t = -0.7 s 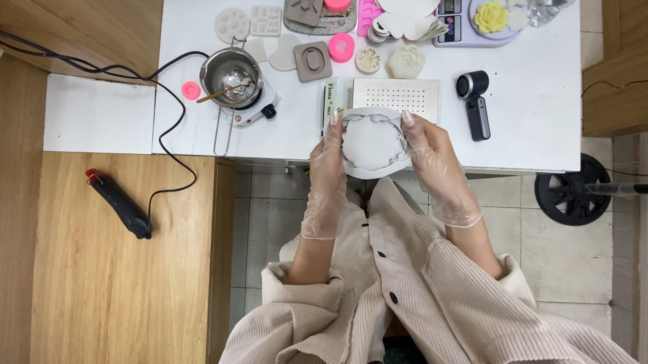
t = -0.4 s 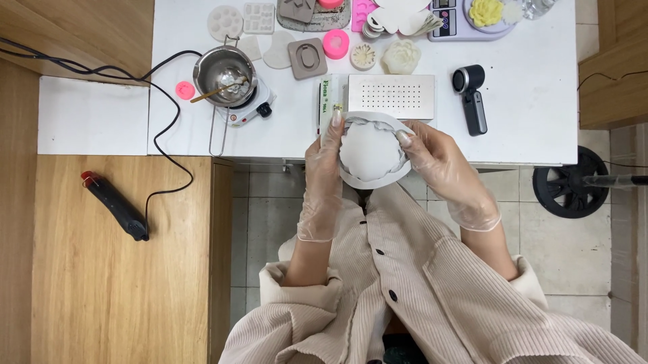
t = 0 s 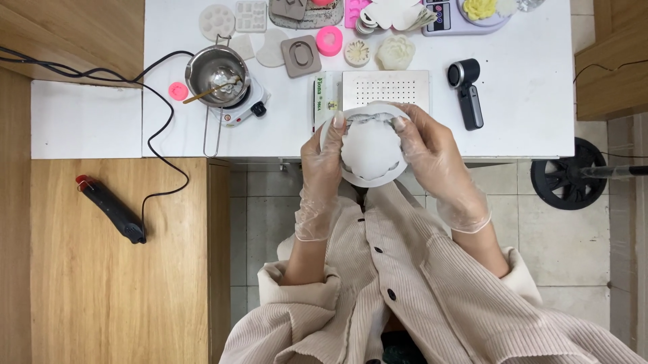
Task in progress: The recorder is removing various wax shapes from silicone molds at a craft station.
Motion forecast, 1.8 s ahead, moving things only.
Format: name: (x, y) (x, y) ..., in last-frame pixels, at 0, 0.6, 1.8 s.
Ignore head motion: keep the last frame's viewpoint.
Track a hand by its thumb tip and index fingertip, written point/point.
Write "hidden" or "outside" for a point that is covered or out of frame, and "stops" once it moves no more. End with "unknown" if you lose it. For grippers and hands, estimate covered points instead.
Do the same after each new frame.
white round silicone mold with wax flower: (371, 145) (370, 146) (371, 127)
left hand: (337, 122)/(350, 124) (333, 114)/(356, 112) (339, 103)/(356, 103)
right hand: (395, 123)/(384, 110) (393, 135)/(382, 109) (386, 112)/(376, 90)

